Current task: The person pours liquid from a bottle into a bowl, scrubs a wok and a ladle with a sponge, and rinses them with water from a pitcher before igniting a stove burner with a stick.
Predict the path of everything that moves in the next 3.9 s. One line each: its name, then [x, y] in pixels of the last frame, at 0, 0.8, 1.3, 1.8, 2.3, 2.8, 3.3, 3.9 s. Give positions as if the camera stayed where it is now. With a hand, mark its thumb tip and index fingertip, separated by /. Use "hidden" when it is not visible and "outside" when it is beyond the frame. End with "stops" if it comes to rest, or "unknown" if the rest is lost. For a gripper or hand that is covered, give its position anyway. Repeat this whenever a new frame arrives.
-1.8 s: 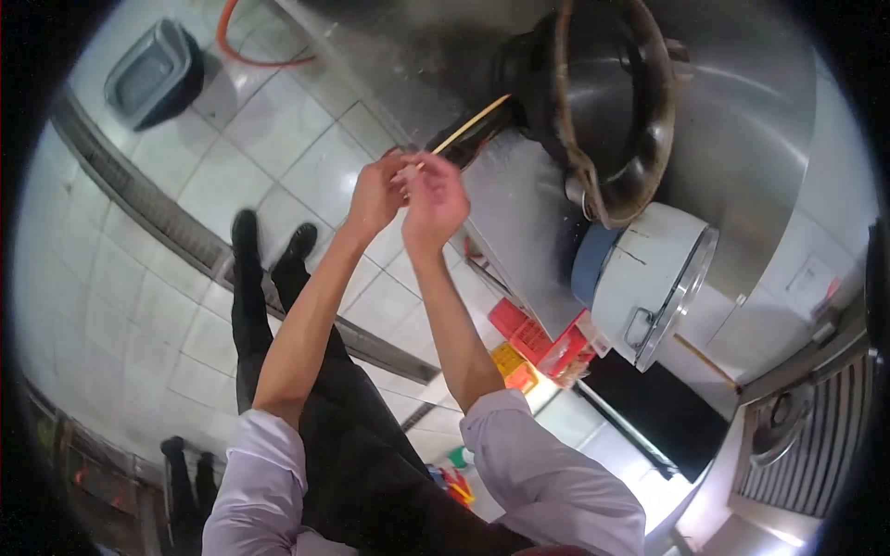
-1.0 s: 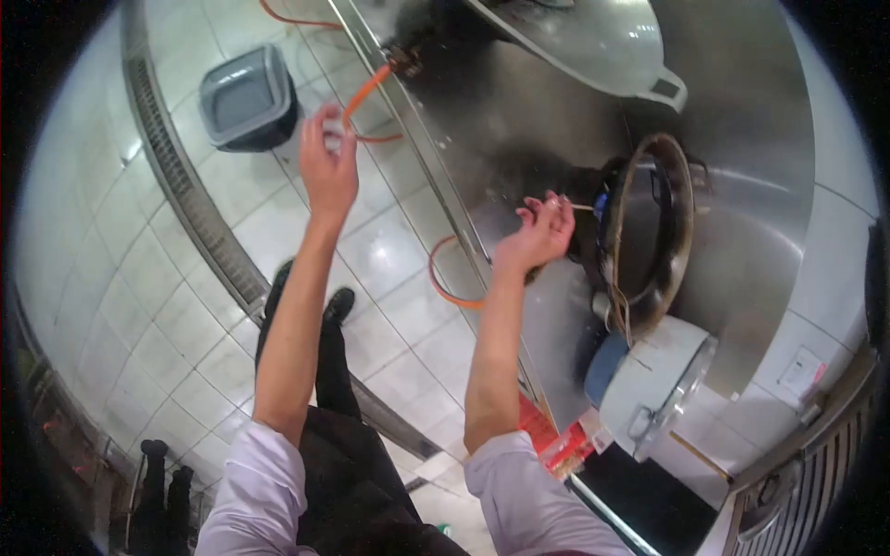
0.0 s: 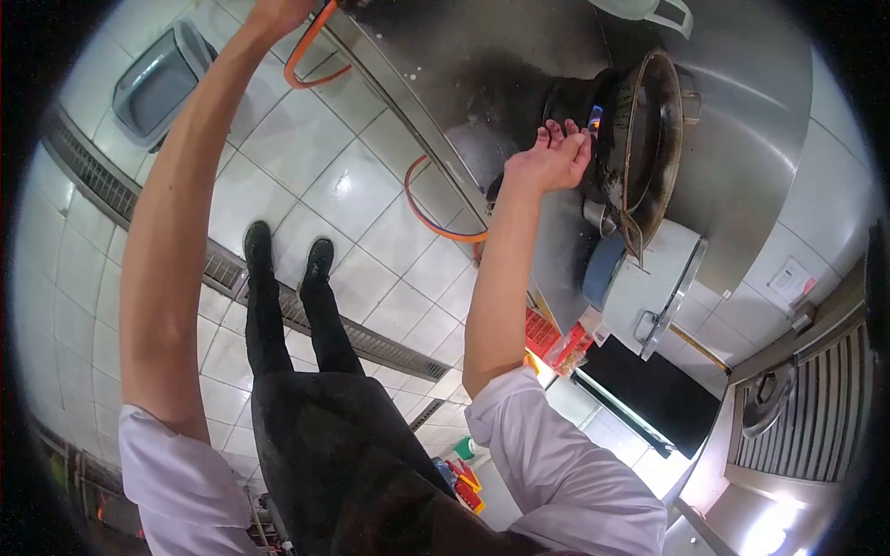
thin wooden stick: [588, 131] [589, 126] [588, 126] [590, 124] [591, 124] [591, 123] [590, 121] [573, 90]
right hand: [581, 130]/[584, 126] [583, 129]/[585, 128] [582, 128]/[584, 126] [588, 131]/[590, 128] [588, 132]/[589, 128] [588, 131]/[589, 129] [587, 132]/[588, 127] [557, 121]/[558, 112]

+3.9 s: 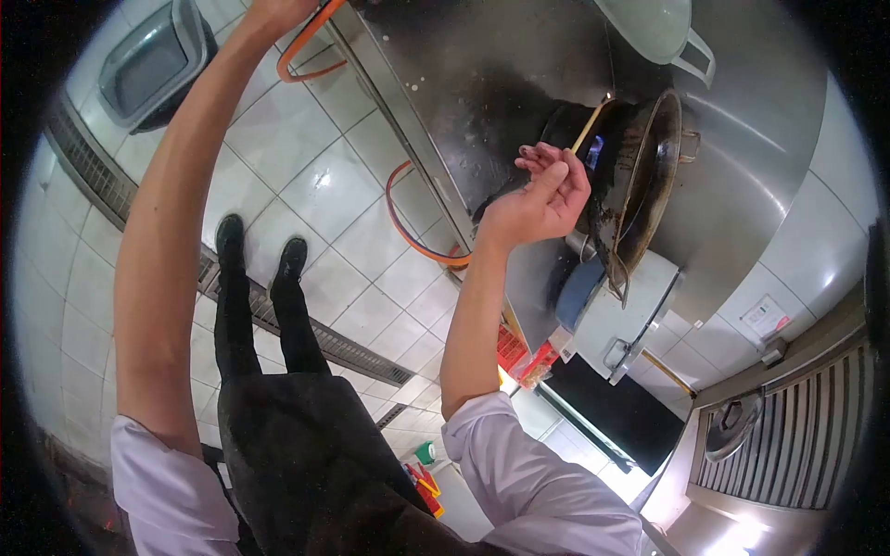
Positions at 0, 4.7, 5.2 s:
thin wooden stick: [587, 128] hidden [561, 70]

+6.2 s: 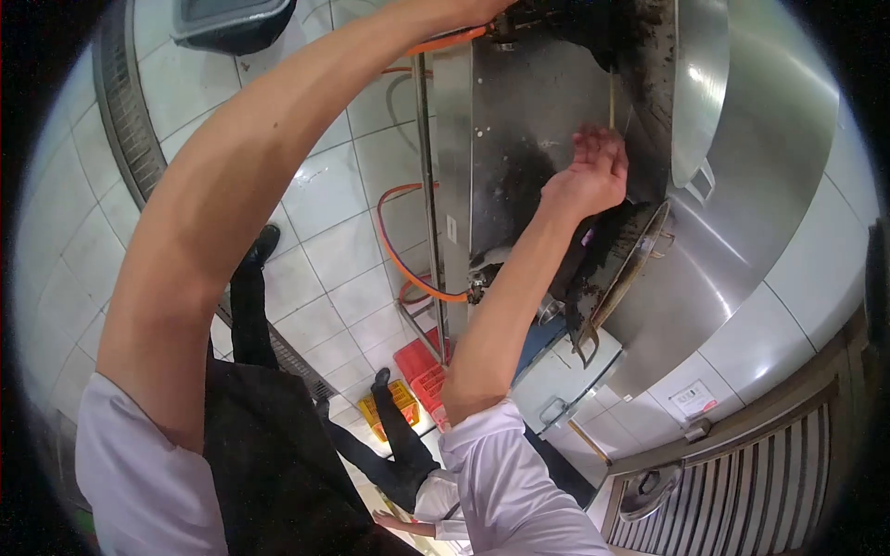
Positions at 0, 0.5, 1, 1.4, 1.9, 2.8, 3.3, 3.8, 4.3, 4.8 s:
thin wooden stick: [612, 100] [614, 100] [585, 248] [587, 243] [591, 238] [594, 236] [594, 233] [595, 234] [597, 241] [624, 194]
left hand: outside/[465, 3] outside outside outside outside outside [522, 1]/outside outside stops
right hand: [614, 139]/[610, 128] [614, 144]/[616, 131] [572, 265]/[575, 254] [581, 251]/[581, 242] [585, 239]/[585, 231] [586, 241]/[586, 232] [586, 238]/[586, 230] [584, 238]/[585, 230] [588, 259]/[588, 248] [608, 236]/[606, 218]

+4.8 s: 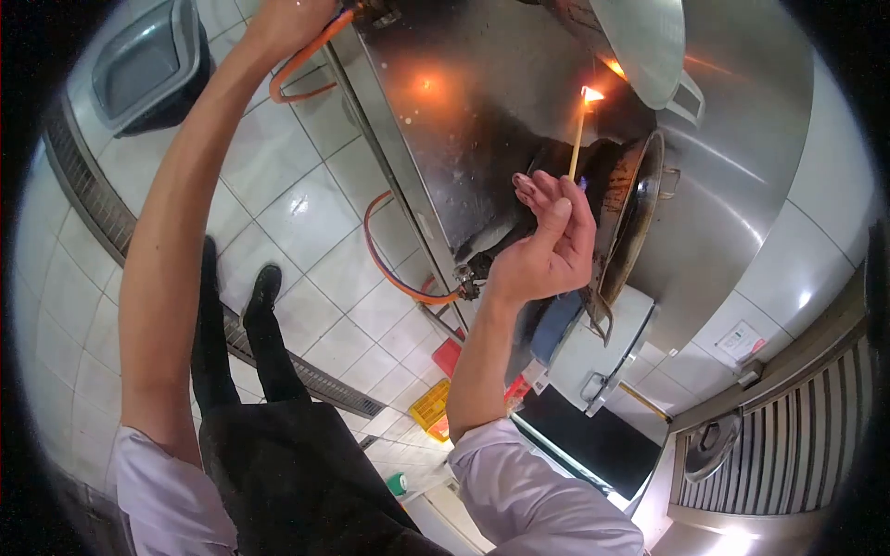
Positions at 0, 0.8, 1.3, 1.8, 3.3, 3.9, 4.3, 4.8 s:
thin wooden stick: [577, 138] [534, 31] [542, 133] [515, 341] [518, 312] [517, 325] [514, 330] [512, 337]
metal gas valve knob: [355, 8] outside outside outside stops
right hand: [571, 196]/[566, 174] [549, 67]/[541, 59] [562, 228]/[560, 210] [571, 390]/[567, 392] [503, 364]/[503, 356] [501, 375]/[501, 368] unknown

